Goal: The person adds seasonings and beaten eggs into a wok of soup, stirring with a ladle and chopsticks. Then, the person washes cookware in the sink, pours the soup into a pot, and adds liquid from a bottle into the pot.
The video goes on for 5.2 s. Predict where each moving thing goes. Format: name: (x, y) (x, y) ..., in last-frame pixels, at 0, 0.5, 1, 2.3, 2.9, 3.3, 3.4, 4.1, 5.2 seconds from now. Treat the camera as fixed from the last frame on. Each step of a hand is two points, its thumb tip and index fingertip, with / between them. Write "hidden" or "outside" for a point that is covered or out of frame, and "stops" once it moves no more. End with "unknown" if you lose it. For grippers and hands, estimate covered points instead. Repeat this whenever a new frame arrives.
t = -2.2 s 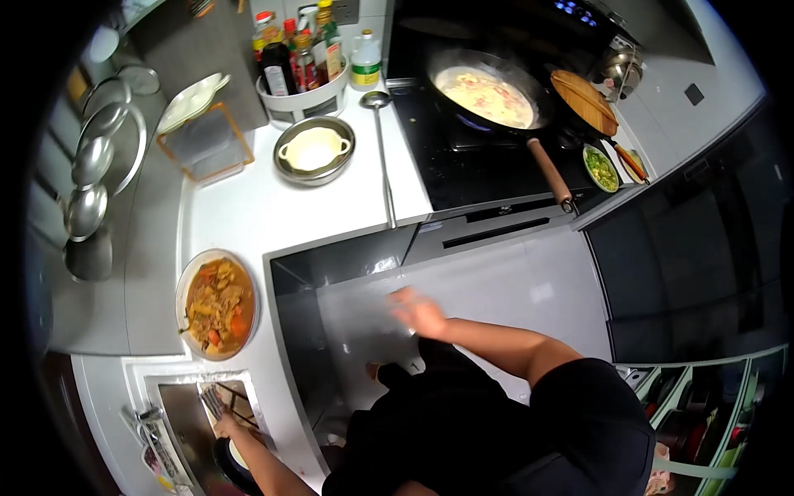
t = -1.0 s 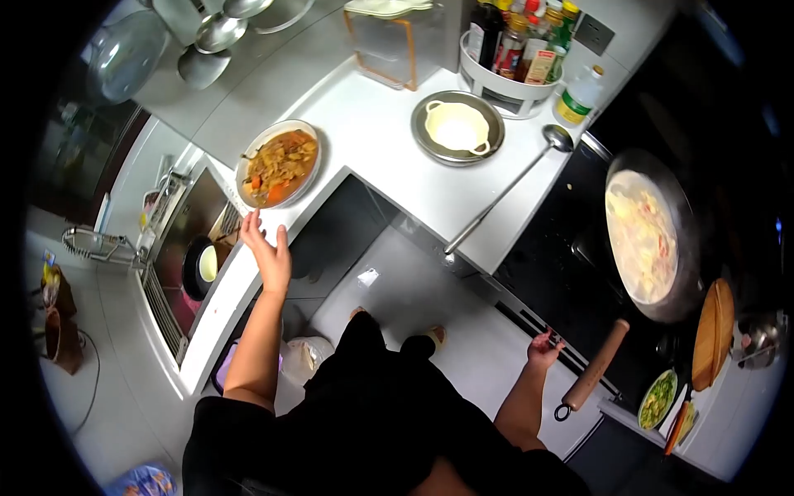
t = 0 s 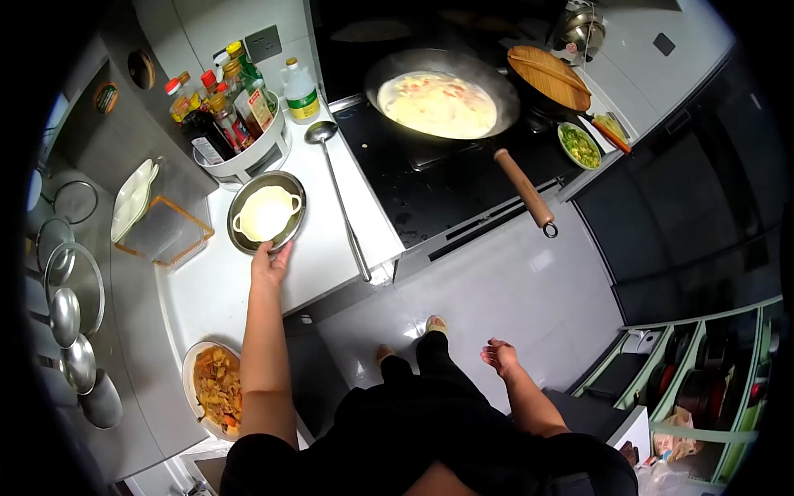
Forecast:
steel bowl holding a cream strainer: (267, 212) (218, 266) (200, 284) stops
left hand: (271, 237)/(274, 237) (232, 285)/(233, 278) (276, 407)/(269, 397) outside outside outside outside outside outside
right hand: (493, 339)/(488, 343) (464, 325)/(462, 327) (352, 350)/(368, 360) outside (270, 473)/(267, 472) outside outside outside outside

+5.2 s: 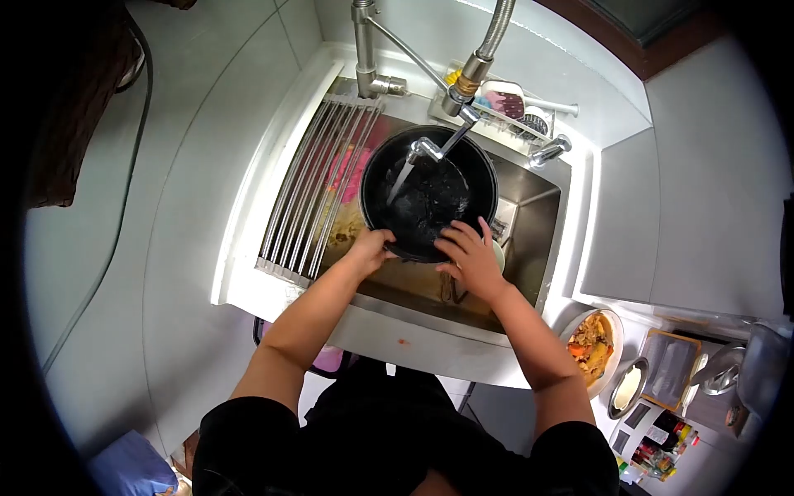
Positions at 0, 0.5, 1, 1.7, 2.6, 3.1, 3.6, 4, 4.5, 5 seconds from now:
copper pot with black interior: (429, 195) (414, 196) (412, 193) (423, 200) (450, 206) (422, 215) (446, 244) (479, 247) (514, 261) (535, 303)
left hand: (395, 237)/(393, 221) (371, 239)/(340, 199) (370, 239)/(339, 197) (381, 233)/(358, 190) (416, 251)/(419, 243) (382, 244)/(391, 240) (385, 215)/(387, 212) (412, 98)/(410, 93) (395, 87)/(386, 78) (394, 188)/(386, 167)
right hand: (442, 267)/(442, 241) (417, 179)/(408, 174) (410, 185)/(413, 189) (424, 232)/(427, 225) (493, 222)/(502, 186) (453, 280)/(460, 244) (429, 241)/(457, 228) (494, 201)/(502, 221) (599, 258)/(572, 252) (614, 328)/(597, 314)

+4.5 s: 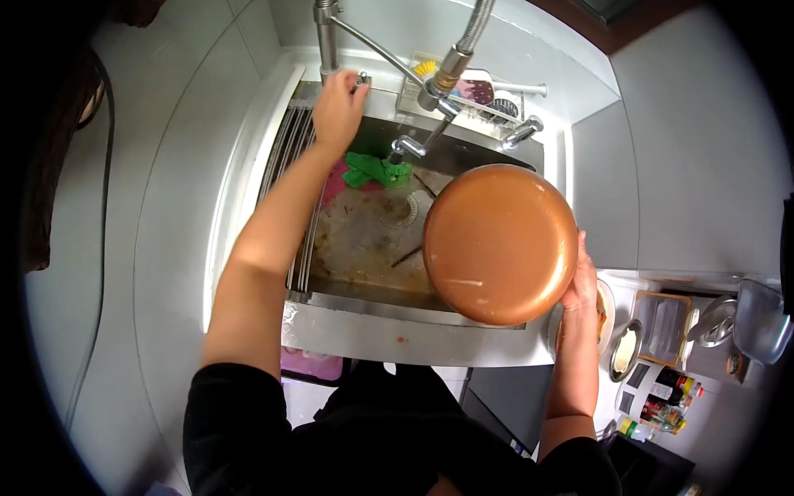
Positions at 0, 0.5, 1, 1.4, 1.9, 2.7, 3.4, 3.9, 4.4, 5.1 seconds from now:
copper pot with black interior: (500, 244) (527, 282) (533, 309) (490, 341) (479, 343) (479, 343) (479, 343) (479, 343) (482, 341) (484, 331)
pink cloth: (337, 182) (337, 182) (352, 172) (431, 211) (500, 349) (483, 387) (499, 335) outside outside hidden
left hand: (364, 86)/(354, 78) (368, 187)/(358, 166) (353, 183)/(342, 189) (363, 163)/(376, 160) (401, 186)/(398, 182) (428, 170)/(436, 173) (442, 184)/(444, 184) (406, 205)/(403, 193) (438, 262)/(448, 256) (498, 342)/(512, 323)
right hand: (584, 232)/(557, 230) (607, 297)/(589, 286) (578, 356)/(570, 355) (473, 408)/(483, 405) (469, 400)/(491, 370) (410, 181)/(441, 185) (475, 170)/(473, 179) (491, 227)/(466, 228) (496, 385)/(500, 375) (499, 395)/(491, 393)

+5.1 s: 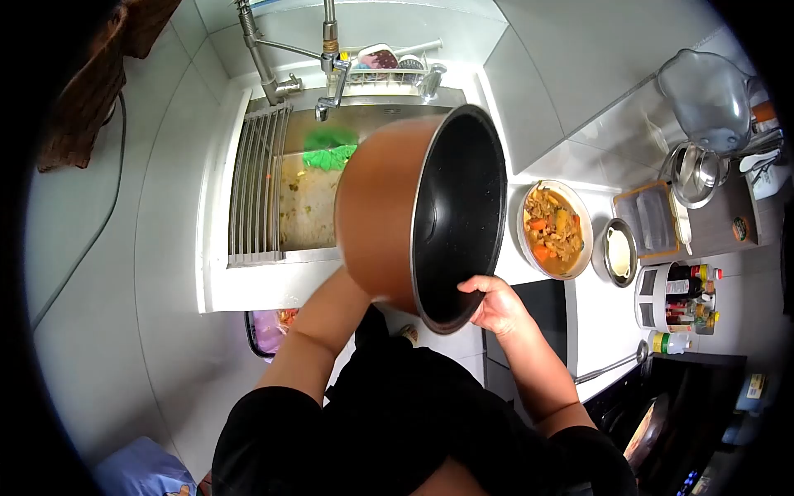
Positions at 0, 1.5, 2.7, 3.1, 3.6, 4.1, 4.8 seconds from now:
copper pot with black interior: (422, 217) (439, 186) (407, 159) (449, 142) (479, 98) (478, 98) (500, 68)
pink cloth: hidden (347, 111) (324, 248) (384, 187) (377, 170) (334, 80) (392, 123)
left hand: (426, 209)/(436, 193) (401, 141)/(399, 118) (319, 178)/(348, 162) (407, 186)/(411, 162) (406, 115)/(424, 101) (370, 41)/(394, 34) (410, 47)/(440, 54)
right hand: (461, 279)/(453, 280) (481, 270)/(478, 279) (466, 148)/(463, 145) (464, 218)/(466, 215) (552, 152)/(574, 130) (563, 132)/(606, 108) (570, 134)/(597, 101)

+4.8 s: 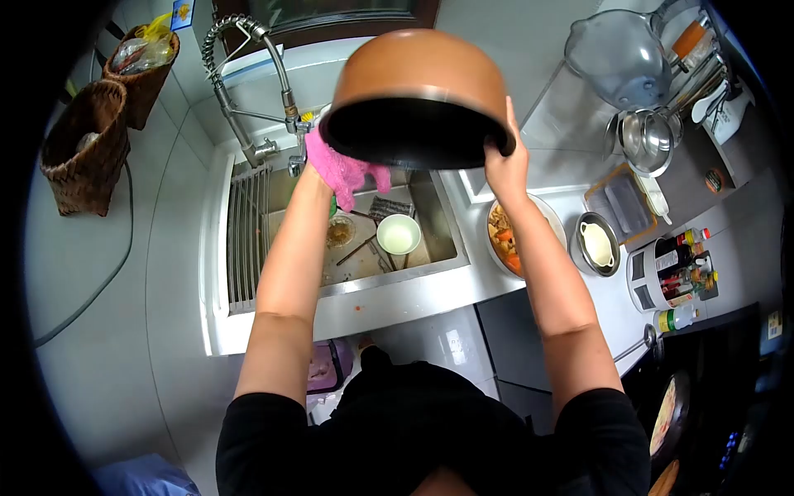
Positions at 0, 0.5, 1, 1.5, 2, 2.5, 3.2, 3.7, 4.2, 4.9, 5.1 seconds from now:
copper pot with black interior: (418, 102) (473, 146) (585, 268) (613, 278) (647, 312) (633, 268) (630, 337) stops
long steel ladle: (634, 347) (634, 347) (634, 347) (635, 347) (665, 335) (645, 349) (685, 475) (666, 457) (673, 442) (661, 449) (665, 447)
pink cloth: (341, 167) (339, 247) hidden hidden hidden hidden hidden hidden hidden hidden hidden
left hand: (344, 103)/(369, 103) (335, 226)/(336, 216) (557, 253)/(553, 216) (592, 292)/(592, 286) (629, 324)/(627, 326) (616, 297)/(613, 300) (617, 349)/(611, 354) (628, 342)/(609, 352) (576, 349)/(560, 352) (555, 341)/(546, 347) (552, 340)/(546, 347)
right hand: (492, 140)/(508, 104) (532, 208)/(562, 178) (642, 314)/(671, 304) (590, 357)/(606, 357) (596, 323)/(601, 326) (613, 357)/(621, 362) outside outside/(657, 487) (654, 474)/(660, 468) stops

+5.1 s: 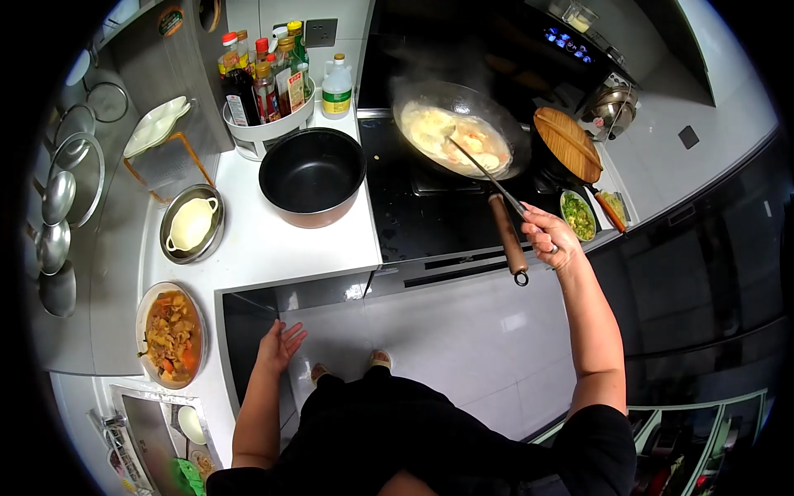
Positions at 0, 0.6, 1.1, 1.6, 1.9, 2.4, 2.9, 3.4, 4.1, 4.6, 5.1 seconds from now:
long steel ladle: (489, 176) (522, 166) (481, 176) (493, 169) (515, 173) (522, 164) (520, 196) (517, 166) (514, 193) (526, 165) (526, 176)
left hand: (276, 319)/(285, 324) (279, 321)/(289, 325) (274, 324)/(284, 328) (274, 323)/(284, 327) (278, 323)/(287, 327) (280, 324)/(290, 327) (277, 331)/(288, 333) (276, 332)/(287, 335) (281, 337)/(292, 340) (283, 339)/(294, 342) (285, 343)/(295, 346)
right hand: (528, 212)/(520, 203) (545, 217)/(549, 197) (521, 202)/(511, 198) (529, 212)/(520, 200) (544, 221)/(541, 207) (551, 215)/(553, 194) (570, 225)/(558, 216) (553, 218)/(550, 197) (553, 220)/(543, 209) (560, 204)/(552, 191) (551, 217)/(549, 196)

